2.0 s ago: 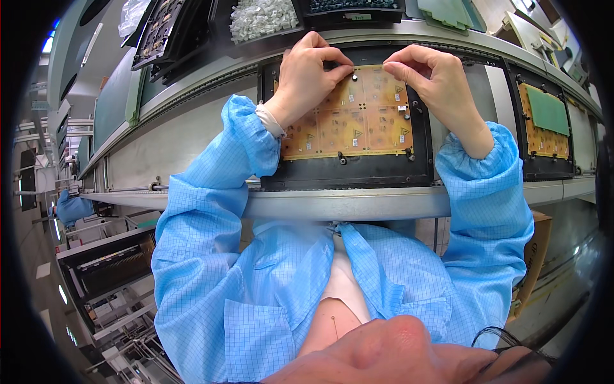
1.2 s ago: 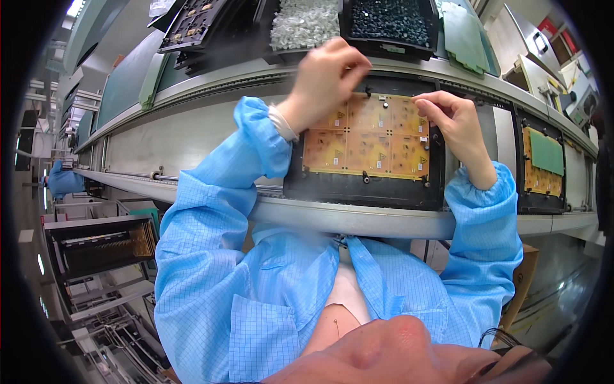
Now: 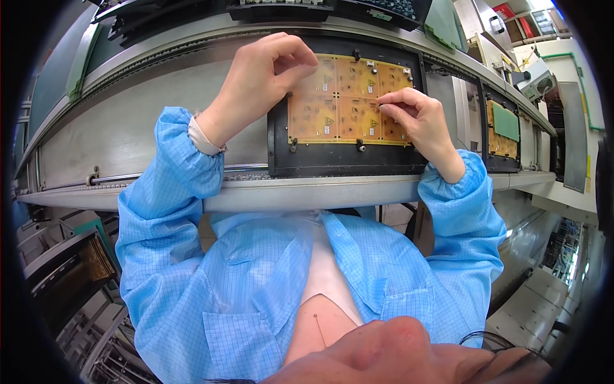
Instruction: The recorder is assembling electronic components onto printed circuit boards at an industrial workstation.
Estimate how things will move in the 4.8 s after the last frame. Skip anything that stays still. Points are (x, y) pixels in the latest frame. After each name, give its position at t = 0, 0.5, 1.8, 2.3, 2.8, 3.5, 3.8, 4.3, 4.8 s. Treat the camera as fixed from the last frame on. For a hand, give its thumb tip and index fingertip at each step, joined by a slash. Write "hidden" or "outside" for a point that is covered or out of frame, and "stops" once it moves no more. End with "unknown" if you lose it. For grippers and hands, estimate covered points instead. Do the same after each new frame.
small white connector: (316, 65) (306, 64) (368, 82) (395, 105) stops
small dark capacitor: (377, 103) (378, 105) (396, 116) stops
small dark capacitor: hidden hidden hidden hidden hidden (402, 63) (395, 78) (375, 69) (362, 69)
left hand: (306, 68)/(309, 63) (308, 66)/(309, 58) (351, 79)/(351, 76) (374, 97)/(369, 91) (373, 99)/(369, 95) outside outside outside outside
right hand: (384, 109)/(379, 101) (386, 109)/(385, 101) (388, 0)/(391, 3) outside (398, 9)/(399, 8) (406, 65)/(398, 56) (406, 80)/(391, 71) (376, 71)/(376, 69) (368, 69)/(372, 66)

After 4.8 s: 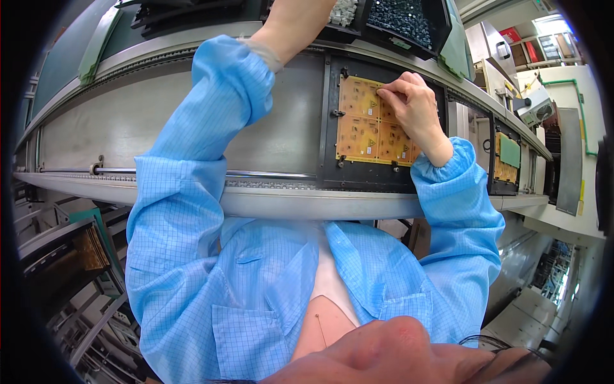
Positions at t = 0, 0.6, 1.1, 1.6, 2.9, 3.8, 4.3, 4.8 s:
black carrier with yellow circuit board: (390, 125) (390, 125) (390, 125) (392, 128) (340, 121) stops
small white connector: hidden hidden (318, 102) hidden (305, 106) (323, 77) stops
small dark capacitor: (379, 90) (374, 89) (375, 91) (376, 94) (320, 85) stops
small dark capacitor: hidden hidden hidden hidden (394, 18) (373, 84) (371, 85) (366, 84)
left hand: outside (331, 3)/(333, 1) (317, 102)/(323, 99) (317, 151)/(336, 149) (283, 111)/(290, 102) (299, 77)/(308, 72) (294, 77)/(303, 73) (291, 35)/(294, 32)
right hand: (383, 90)/(386, 87) (383, 88)/(386, 85) (384, 90)/(388, 90) (385, 94)/(388, 92) (396, 24)/(391, 16) (370, 89)/(364, 80) (369, 90)/(361, 81) (368, 92)/(360, 84)

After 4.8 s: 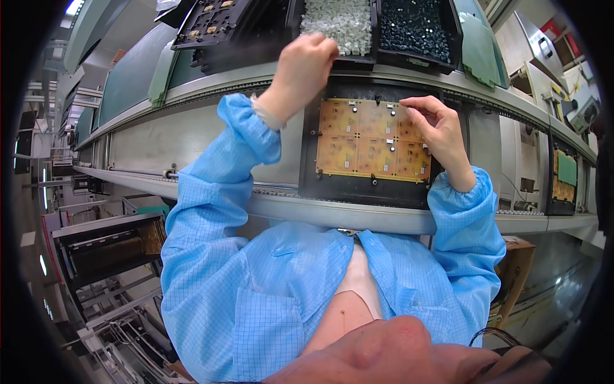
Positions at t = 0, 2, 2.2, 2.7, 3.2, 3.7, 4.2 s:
small white connector: hidden hidden hidden (350, 92) (356, 135) (357, 135) (351, 140)
small dark capacitor: (402, 104) (355, 144) (356, 140) (355, 146) stops
left hand: (333, 62)/(335, 59) (351, 20)/(349, 21) (352, 23)/(349, 25) (351, 79)/(354, 80) (354, 137)/(348, 131) (355, 137)/(351, 133) (395, 90)/(394, 84)
right hand: (410, 111)/(403, 103) (385, 147)/(378, 140) (387, 145)/(377, 137) (415, 138)/(411, 132) (424, 129)/(420, 121) (430, 126)/(428, 118) (450, 125)/(450, 114)

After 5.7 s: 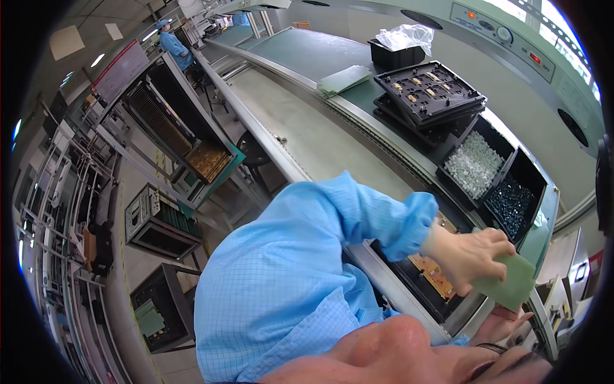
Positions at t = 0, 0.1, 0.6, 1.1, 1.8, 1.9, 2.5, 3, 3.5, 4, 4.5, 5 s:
green notched cover plate: (505, 279) (492, 272) (469, 264) (460, 249) (425, 219) (423, 213) (437, 232) (438, 234) (439, 235) (441, 236) (448, 219) (428, 205)
black carrier with yellow circuit board: (436, 266) (433, 259) (435, 260) (433, 259) (418, 252) (411, 247) (396, 230) (394, 226) (395, 230) (396, 233) (401, 241) (401, 241)
left hand: (466, 293)/(500, 282) (452, 284)/(486, 272) (433, 272)/(469, 250) (422, 258)/(461, 238) (391, 228)/(428, 208) (384, 224)/(421, 203) (392, 226)/(430, 217) unknown
right hand: (525, 311)/(523, 296) (519, 299)/(513, 286) (495, 287)/(489, 281) (488, 297)/(482, 292) (464, 283)/(456, 284) (458, 278)/(449, 280) (448, 269)/(441, 268) (446, 268)/(439, 268) (448, 270)/(442, 269) (450, 273)/(445, 273) (466, 252)/(472, 245) (434, 201)/(438, 198)

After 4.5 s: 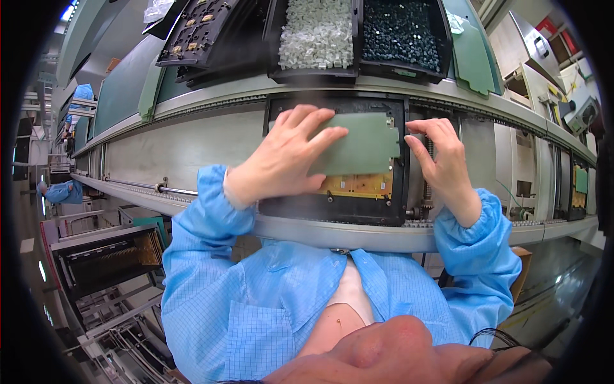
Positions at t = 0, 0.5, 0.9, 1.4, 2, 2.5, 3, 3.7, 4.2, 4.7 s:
green notched cover plate: (349, 144) (326, 157) (307, 167) (311, 173) (324, 165) (371, 143) (382, 146) (385, 144) (382, 144) (360, 142)
right hand: (412, 137)/(413, 123) (333, 105)/(336, 98) (336, 105)/(335, 97) (342, 107)/(340, 100) (349, 108)/(347, 100) (431, 123)/(427, 113) (439, 134)/(435, 125) (435, 140)/(431, 129) (430, 144)/(428, 131) (409, 174)/(415, 121)

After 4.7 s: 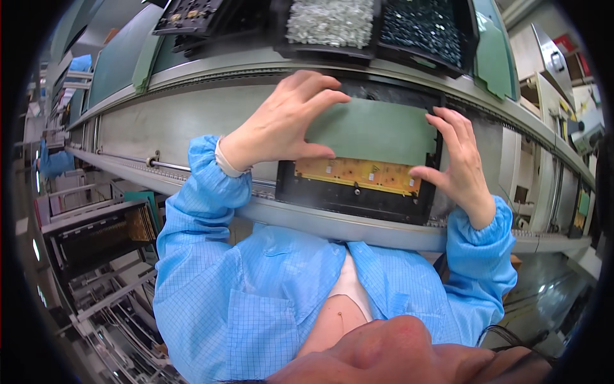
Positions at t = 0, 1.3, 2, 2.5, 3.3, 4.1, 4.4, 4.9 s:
green notched cover plate: (370, 132) (352, 121) (347, 125) (359, 130) (392, 143) (395, 141) (395, 141) (395, 146)
left hand: (326, 152)/(348, 103) (302, 148)/(318, 101) (306, 146)/(316, 108) (298, 145)/(302, 141) (335, 160)/(362, 121) (337, 165)/(364, 122) (339, 167)/(366, 122) (336, 165)/(353, 124)
right hand: (417, 171)/(432, 116) (381, 94)/(379, 90) (377, 156)/(375, 112) (381, 157)/(382, 116) (448, 171)/(452, 159) (442, 174)/(452, 171) (444, 172)/(452, 171) (448, 181)/(453, 176)

